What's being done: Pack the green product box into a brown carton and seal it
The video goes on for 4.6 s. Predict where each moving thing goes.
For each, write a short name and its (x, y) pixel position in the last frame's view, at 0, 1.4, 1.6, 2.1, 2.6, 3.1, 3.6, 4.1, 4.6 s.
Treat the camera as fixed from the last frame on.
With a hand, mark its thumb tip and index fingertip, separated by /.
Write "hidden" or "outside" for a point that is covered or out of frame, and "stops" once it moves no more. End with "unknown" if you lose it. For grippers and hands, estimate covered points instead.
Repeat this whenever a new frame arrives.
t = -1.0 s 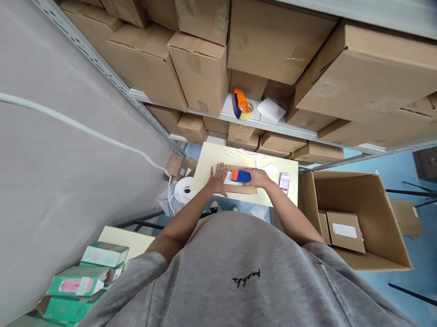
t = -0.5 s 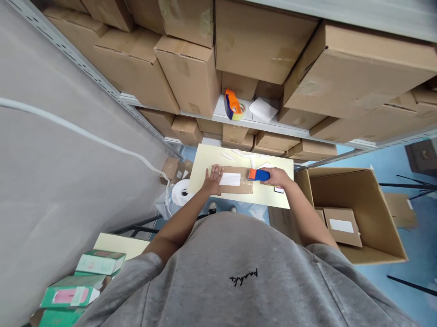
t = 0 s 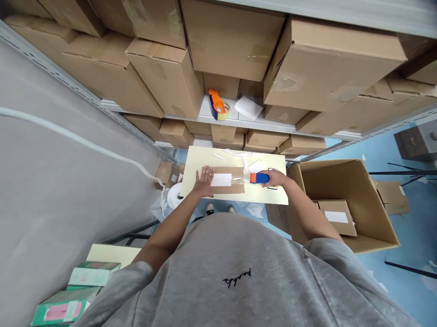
blue and orange tape dispenser: (259, 178) (252, 173) (241, 177) (239, 177) (248, 176) (248, 175) (248, 176) (260, 179) (266, 174)
left hand: (213, 197)/(213, 170) (219, 169)/(222, 170) (224, 171)/(225, 177) (203, 176)/(201, 178) (199, 179)/(196, 183) (200, 180)/(194, 175) (228, 197)/(230, 169) (230, 199)/(235, 171) (242, 192)/(249, 165)
right hand: (263, 187)/(258, 175) (251, 184)/(250, 167) (241, 188)/(238, 168) (242, 187)/(237, 170) (250, 184)/(247, 172) (250, 184)/(247, 171) (250, 185)/(247, 173) (263, 187)/(260, 176) (266, 184)/(263, 170)

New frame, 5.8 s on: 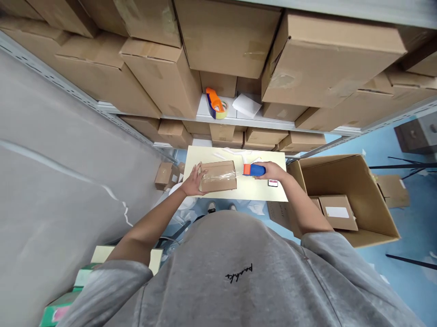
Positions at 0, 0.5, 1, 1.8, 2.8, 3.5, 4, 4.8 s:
small brown carton with white label: (218, 176) (226, 175) (223, 174) (221, 176) (223, 177) (226, 177) (239, 172) (223, 173)
blue and orange tape dispenser: (254, 170) (255, 170) (260, 171) (263, 172) (259, 174) (263, 173) (254, 168) (257, 169)
left hand: (208, 193)/(208, 170) (237, 192)/(239, 161) (232, 191)/(239, 163) (235, 190)/(245, 164) (202, 193)/(210, 169) (241, 191)/(248, 165) (227, 189)/(231, 165) (210, 187)/(210, 168)
right hand: (256, 179)/(251, 166) (257, 179)/(252, 166) (263, 179)/(259, 167) (265, 181)/(261, 169) (261, 182)/(258, 171) (264, 181)/(260, 169) (257, 177)/(252, 163) (259, 177)/(255, 167)

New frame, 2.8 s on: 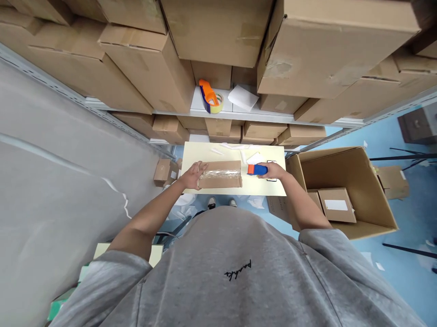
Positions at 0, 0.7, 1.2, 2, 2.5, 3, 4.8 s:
small brown carton with white label: (221, 174) (222, 174) (235, 169) (220, 169) (221, 169) (219, 168) (210, 168)
blue and orange tape dispenser: (257, 170) (260, 170) (250, 165) (255, 165) (250, 170) hidden (254, 183)
left hand: (200, 190)/(207, 166) (239, 188)/(246, 162) (224, 186)/(228, 162) (207, 185)/(207, 165) (208, 184)/(209, 165) (209, 185)/(210, 165) (223, 170)/(212, 156)
right hand: (260, 178)/(256, 167) (262, 178)/(258, 166) (255, 174)/(250, 159) (257, 174)/(253, 164) (255, 178)/(251, 169) unknown

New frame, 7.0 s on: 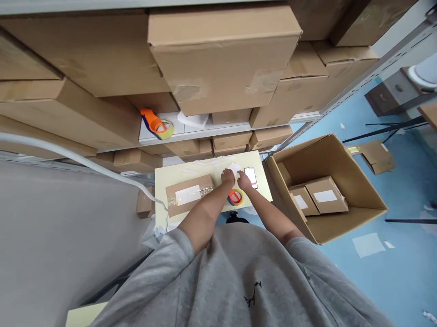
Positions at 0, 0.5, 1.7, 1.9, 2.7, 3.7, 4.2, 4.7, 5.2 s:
white label sheet: (234, 170) (233, 169) (230, 163) (230, 161) (227, 160) (227, 168) (225, 169) (216, 169) (211, 166)
left hand: (233, 179)/(230, 171) (231, 176)/(228, 172) (232, 168)/(229, 169) (233, 169)/(231, 170) (230, 170)/(233, 159) (229, 168)/(229, 167) (231, 165)/(228, 165) (223, 167)/(220, 167) (207, 158)/(203, 160)
right hand: (238, 180)/(236, 172) (240, 178)/(237, 172) (235, 162)/(237, 153) (232, 164)/(232, 158) (231, 170)/(229, 164) (233, 168)/(232, 169) (233, 172)/(232, 168) (234, 169)/(236, 168) (216, 164)/(213, 163)

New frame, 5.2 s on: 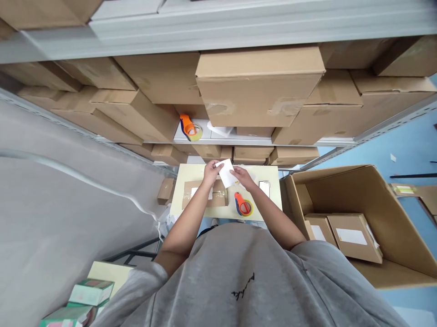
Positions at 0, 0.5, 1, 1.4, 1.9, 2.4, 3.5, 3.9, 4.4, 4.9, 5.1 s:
white label sheet: (227, 173) (199, 179) (186, 192) (189, 194) (184, 183) (184, 183) (182, 184) (184, 186) (185, 187) stops
left hand: (224, 165)/(221, 166) (191, 175)/(191, 176) (183, 186)/(186, 184) (185, 186)/(189, 185) (180, 183)/(185, 183) (180, 190)/(187, 184) (182, 189)/(189, 184) (184, 187)/(188, 185) stops
right hand: (231, 171)/(229, 170) (202, 177)/(208, 175) (188, 182)/(193, 183) (190, 181)/(196, 180) (180, 192)/(181, 185) (181, 189)/(182, 183) (183, 188)/(184, 183) (183, 187)/(186, 184) (184, 187)/(185, 184) (185, 187)/(185, 184) (188, 185)/(187, 185)

